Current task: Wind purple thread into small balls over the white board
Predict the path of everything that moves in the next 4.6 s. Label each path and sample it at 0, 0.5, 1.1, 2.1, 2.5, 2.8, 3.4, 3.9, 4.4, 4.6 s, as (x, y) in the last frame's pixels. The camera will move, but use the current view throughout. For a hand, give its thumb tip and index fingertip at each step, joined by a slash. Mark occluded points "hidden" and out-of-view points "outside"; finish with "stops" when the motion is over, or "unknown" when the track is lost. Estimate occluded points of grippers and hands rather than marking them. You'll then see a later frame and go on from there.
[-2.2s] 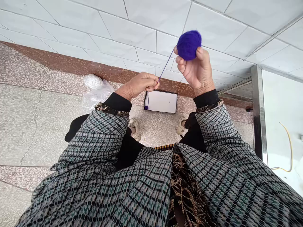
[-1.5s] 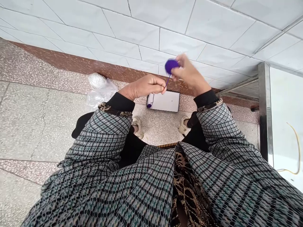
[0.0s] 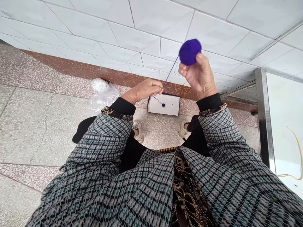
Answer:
large purple yarn ball: (190, 52) (183, 60) (176, 64) (163, 90) (163, 96) (178, 59) (162, 84) (161, 80) (165, 70) (159, 98)
left hand: (159, 91)/(157, 95) (158, 87)/(158, 91) (162, 95)/(161, 99) (155, 84)/(152, 88) (156, 90)/(153, 94) (159, 97)/(155, 101) (154, 94)/(152, 98) (157, 99)/(153, 103) (158, 100)/(155, 104) (149, 90)/(148, 94)
right hand: (185, 56)/(186, 54) (177, 65)/(176, 60) (171, 69)/(176, 60) (164, 94)/(160, 82) (163, 98)/(163, 88) (169, 67)/(169, 64) (161, 88)/(162, 80) (160, 83)/(161, 75) (161, 73)/(164, 68) (159, 99)/(156, 91)

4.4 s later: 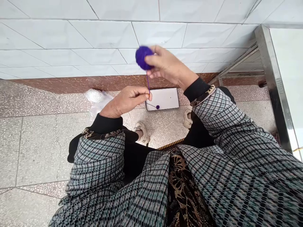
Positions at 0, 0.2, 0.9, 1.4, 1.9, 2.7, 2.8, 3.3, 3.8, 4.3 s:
large purple yarn ball: (145, 58) (148, 93) (146, 54) (148, 93) (150, 90) (147, 56) (151, 66) (146, 59) (151, 51) (151, 50)
left hand: (147, 95)/(145, 100) (135, 86)/(135, 91) (138, 87)/(138, 92) (136, 84)/(136, 89) (142, 86)/(142, 91) (150, 90)/(149, 96) (152, 93)/(151, 99) (148, 87)/(148, 92) stops
right hand: (142, 63)/(143, 57) (148, 93)/(142, 85) (144, 58)/(140, 51) (149, 98)/(146, 90) (151, 94)/(143, 84) (144, 65)/(144, 54) (147, 73)/(147, 60) (143, 69)/(143, 56) (145, 65)/(147, 53) (147, 59)/(147, 48)

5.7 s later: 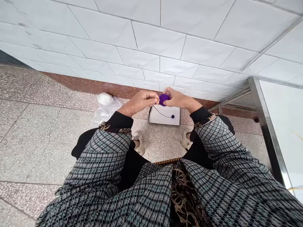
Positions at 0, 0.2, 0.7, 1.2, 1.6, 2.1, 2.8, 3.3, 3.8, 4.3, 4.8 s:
large purple yarn ball: (164, 100) (161, 101) (161, 103) (161, 105) (165, 99) (167, 96) (162, 95) (162, 98) (168, 119) (173, 106) (173, 89)
left hand: (158, 101)/(156, 105) (155, 94)/(152, 99) (157, 97)/(155, 102) (155, 97)/(155, 100) (161, 107)/(158, 110) (162, 105)/(160, 109) (154, 97)/(152, 101) (155, 98)/(153, 102) (167, 122)/(163, 124) (167, 128)/(164, 130) (166, 100)/(164, 103)
right hand: (163, 105)/(163, 96) (163, 106)/(160, 95) (163, 107)/(161, 96) (162, 108)/(158, 99) (163, 103)/(162, 95) (164, 99)/(166, 90) (162, 98)/(159, 88) (162, 102)/(160, 94) (168, 122)/(165, 115) (172, 108)/(173, 103) (174, 95)/(172, 88)

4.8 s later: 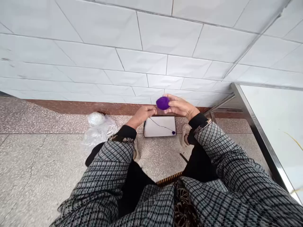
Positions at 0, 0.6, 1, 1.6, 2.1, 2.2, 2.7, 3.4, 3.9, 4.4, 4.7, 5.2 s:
large purple yarn ball: (163, 103) (172, 94) (166, 104) (171, 96) (166, 100) (164, 114) (162, 115) (162, 111) (161, 115) (161, 122) (162, 103) (165, 98)
left hand: (158, 114)/(156, 117) (165, 120)/(163, 124) (156, 115)/(156, 119) (162, 123)/(160, 125) (161, 124)/(160, 126) (160, 121)/(160, 124) (158, 119)/(158, 122) (152, 112)/(153, 115) (152, 111)/(152, 115) (154, 114)/(154, 117) (161, 125)/(159, 128) (160, 125)/(158, 128)
right hand: (165, 109)/(162, 102) (168, 95)/(172, 90) (165, 107)/(163, 101) (169, 95)/(170, 95) (163, 100)/(166, 98) (159, 115)/(161, 109) (157, 118)/(159, 110) (164, 112)/(160, 107) (160, 118)/(157, 112) (161, 125)/(157, 118) (158, 103)/(161, 100) (162, 97)/(165, 97)

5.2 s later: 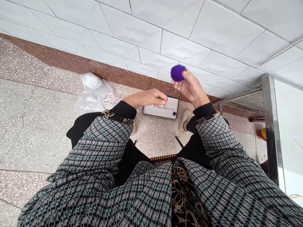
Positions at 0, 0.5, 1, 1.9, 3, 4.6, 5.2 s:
large purple yarn ball: (178, 73) (175, 77) (175, 79) (170, 100) (188, 83) (154, 95) (154, 95)
small purple yarn ball: (174, 113) (174, 113) (174, 113) (174, 113) (174, 113) (165, 112) (140, 62)
left hand: (166, 105)/(162, 108) (166, 105)/(163, 108) (167, 107)/(164, 110) (161, 91)/(161, 96) (152, 102)/(151, 106) (140, 78)/(144, 75) (138, 68)/(141, 64)
right hand: (175, 71)/(177, 72) (170, 75)/(173, 74) (169, 77)/(175, 76) (169, 103)/(165, 94) (190, 80)/(186, 81) (163, 112)/(165, 112) (160, 78)/(159, 75)

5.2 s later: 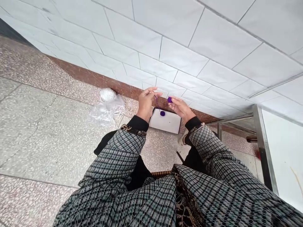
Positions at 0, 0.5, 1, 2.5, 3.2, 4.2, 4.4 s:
small purple yarn ball: (170, 100) (179, 96) (179, 96) (179, 105) (180, 107) (176, 109) (190, 94)
left hand: (155, 92)/(157, 89) (167, 93)/(170, 92) (166, 92)/(170, 91) (174, 103)/(172, 108) (169, 100)/(168, 104) (171, 107)/(170, 110) (171, 104)/(169, 108)
right hand: (169, 99)/(169, 97) (172, 100)/(168, 100) (174, 99)/(170, 100) (172, 107)/(173, 105) (175, 110)/(173, 107) (171, 112)/(170, 108) (179, 96)/(180, 93)

